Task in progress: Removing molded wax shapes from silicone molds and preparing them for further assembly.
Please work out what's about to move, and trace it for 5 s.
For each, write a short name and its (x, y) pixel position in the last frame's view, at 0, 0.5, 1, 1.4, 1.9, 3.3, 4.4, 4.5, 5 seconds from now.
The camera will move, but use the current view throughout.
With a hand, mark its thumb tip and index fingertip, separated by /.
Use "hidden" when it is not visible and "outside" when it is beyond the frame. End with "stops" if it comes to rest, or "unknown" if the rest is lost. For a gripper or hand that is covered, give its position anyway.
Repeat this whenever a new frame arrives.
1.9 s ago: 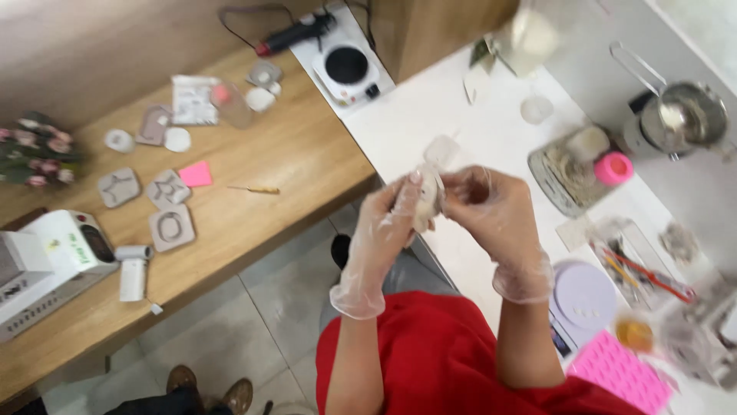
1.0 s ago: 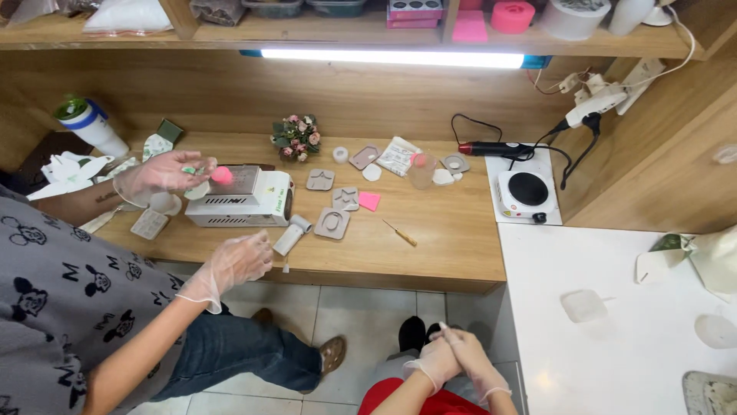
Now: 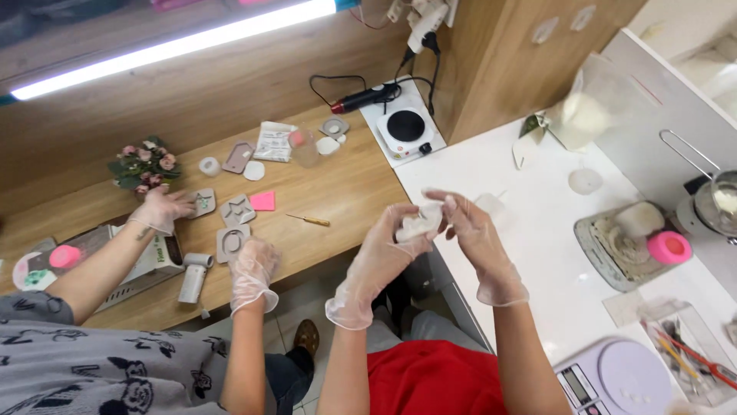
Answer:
grey silicone mold: (419, 222) (461, 207) (493, 186) (474, 190) (439, 192) (377, 169) (150, 227) (143, 224) (126, 226)
white molded wax piece: hidden (454, 212) (488, 201) (468, 204) (430, 205) (376, 173) (146, 236) (140, 234) (124, 237)
left hand: (436, 243)/(420, 209) (442, 190)/(444, 182) (478, 178)/(473, 197) (455, 180)/(467, 198) (412, 183)/(430, 200) (343, 228)/(364, 195) (330, 227)/(346, 228) stops
right hand: (445, 196)/(429, 192) (492, 183)/(477, 178) (521, 156)/(499, 143) (497, 158)/(473, 146) (461, 166)/(434, 165) (391, 197)/(401, 180) (365, 208)/(370, 202) (374, 211)/(377, 206) (365, 217)/(362, 216)

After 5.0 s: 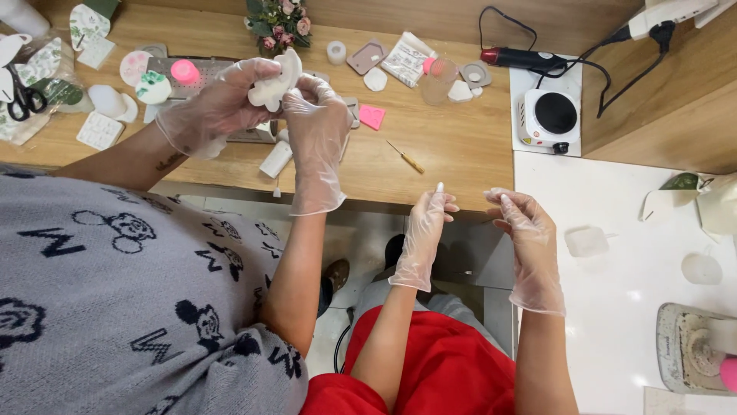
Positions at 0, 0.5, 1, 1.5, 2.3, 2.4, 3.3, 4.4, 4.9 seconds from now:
grey silicone mold: (276, 81) (294, 91) (296, 91) (296, 97) (283, 105) (281, 103) (286, 97) (303, 84) (301, 84)
white molded wax piece: (269, 90) (288, 96) (290, 96) (291, 103) hidden hidden (277, 99) (294, 81) (292, 80)
left hand: (441, 186)/(452, 196) (431, 185)/(443, 195) (422, 188)/(433, 195) (416, 189)/(426, 195) (425, 192)/(433, 199) (425, 193)/(433, 199) stops
right hand: (502, 199)/(497, 196) (486, 198)/(481, 197) (478, 193)/(474, 194) (479, 192)/(475, 192) (498, 198)/(492, 196) (500, 198)/(493, 196) (506, 201)/(499, 200) stops

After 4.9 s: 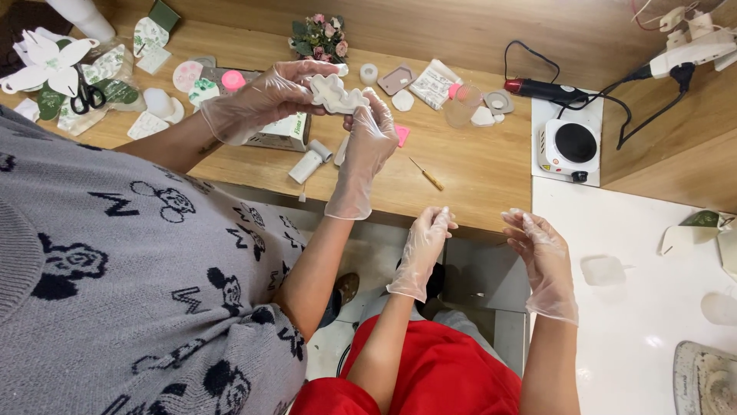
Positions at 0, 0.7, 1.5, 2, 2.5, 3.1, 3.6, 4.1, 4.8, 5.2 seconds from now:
grey silicone mold: (336, 95) (336, 93) (332, 95) (328, 92) (327, 92) (326, 92) (329, 95) (341, 97) (361, 110) (388, 128)
white molded wax piece: (328, 91) (328, 90) (325, 91) (320, 87) (318, 87) (315, 88) (317, 91) (331, 93) (375, 111) (409, 140)
left hand: (445, 209)/(452, 215) (444, 209)/(451, 215) (445, 208)/(452, 215) (445, 208)/(452, 215) (445, 207)/(452, 214) (445, 208)/(452, 214) (441, 205)/(449, 210) (439, 205)/(447, 209) (441, 207)/(448, 212) (433, 190)/(439, 192)

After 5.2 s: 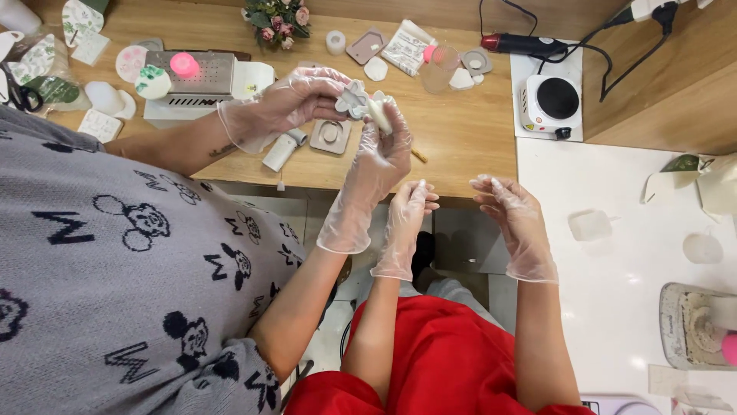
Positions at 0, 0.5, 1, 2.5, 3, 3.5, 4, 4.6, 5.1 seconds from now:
grey silicone mold: (355, 101) (374, 117) (382, 138) (402, 163) (402, 163) (384, 165) (393, 173) (567, 207) (577, 224)
white molded wax piece: (378, 113) (402, 148) (416, 196) (484, 247) (519, 270) (549, 296) stops
left hand: (408, 164)/(414, 165) (397, 160)/(432, 156) (411, 174)/(438, 155) (472, 204)/(504, 208) (442, 196)/(447, 201) (375, 162)/(371, 160) (384, 174)/(376, 165) (541, 224)/(537, 211) (555, 241)/(566, 223)
right hand: (495, 182)/(488, 182) (489, 176)/(477, 168) (487, 174)/(476, 163) (487, 253)/(503, 231) (516, 270)/(533, 259) (555, 298)/(565, 289) (574, 310)/(582, 304) (560, 220)/(586, 206) (578, 238)/(619, 214)

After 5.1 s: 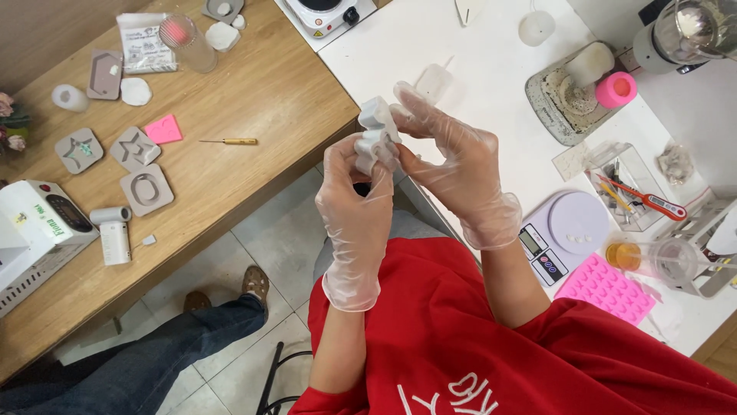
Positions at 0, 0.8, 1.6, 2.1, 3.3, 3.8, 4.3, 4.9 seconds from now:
grey silicone mold: (377, 135) (378, 139) (384, 166) (416, 128) (402, 127) stops
white molded wax piece: (454, 156) (454, 156) (454, 156) (454, 156) (459, 170) (451, 171) (459, 158) (443, 174)
white molded wax fragment: hidden (393, 120) (461, 149) (458, 173) (448, 161) (450, 162) (454, 163) (438, 172)
left hand: (377, 160)/(369, 140) (378, 164)/(367, 145) (380, 172)/(376, 166) (411, 134)/(405, 122) (441, 172)/(434, 141) (444, 171)/(434, 141) (443, 177)/(427, 146) (438, 201)/(435, 186)
right hand: (394, 139)/(400, 96) (407, 130)/(410, 121) (472, 156)/(476, 150) (463, 178)/(470, 172) (471, 173)/(467, 158) (462, 173)/(461, 161) (465, 176)/(470, 156) (455, 188)/(460, 176)

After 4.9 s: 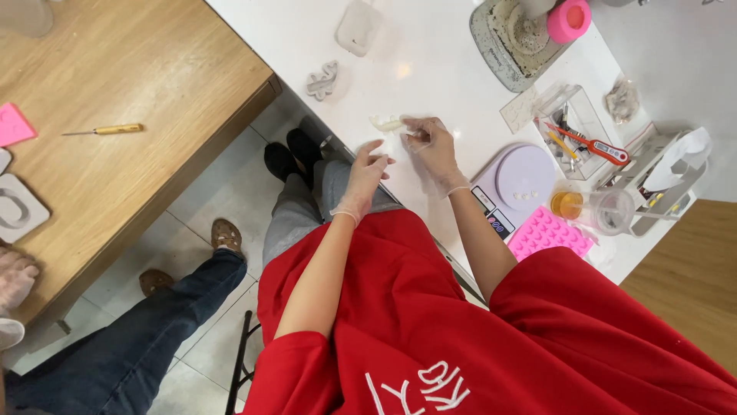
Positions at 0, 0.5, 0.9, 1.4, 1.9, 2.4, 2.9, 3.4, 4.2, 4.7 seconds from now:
grey silicone mold: (322, 81) (322, 81) (322, 81) (322, 81) (322, 81) (322, 81) (322, 81) (322, 81) (322, 81) (316, 98)
white molded wax piece: (391, 123) (387, 133) (389, 128) (399, 124) (408, 120) (418, 116) outside outside hidden hidden
white molded wax fragment: (381, 124) (379, 129) (380, 130) (393, 126) (405, 122) (418, 118) outside outside hidden hidden
left hand: (385, 158)/(381, 141) (384, 159)/(375, 138) (356, 164)/(357, 156) (334, 167)/(342, 169) (334, 165)/(341, 168) (321, 172)/(333, 172) (315, 184)/(329, 183) (309, 186)/(322, 185) (301, 180)/(315, 177) (307, 182)/(319, 174)
right hand: (402, 140)/(405, 126) (398, 147)/(401, 134) (368, 147)/(394, 123) (348, 170)/(353, 130) (370, 174)/(361, 165) (423, 128)/(423, 115) outside outside outside (332, 113)/(309, 90)

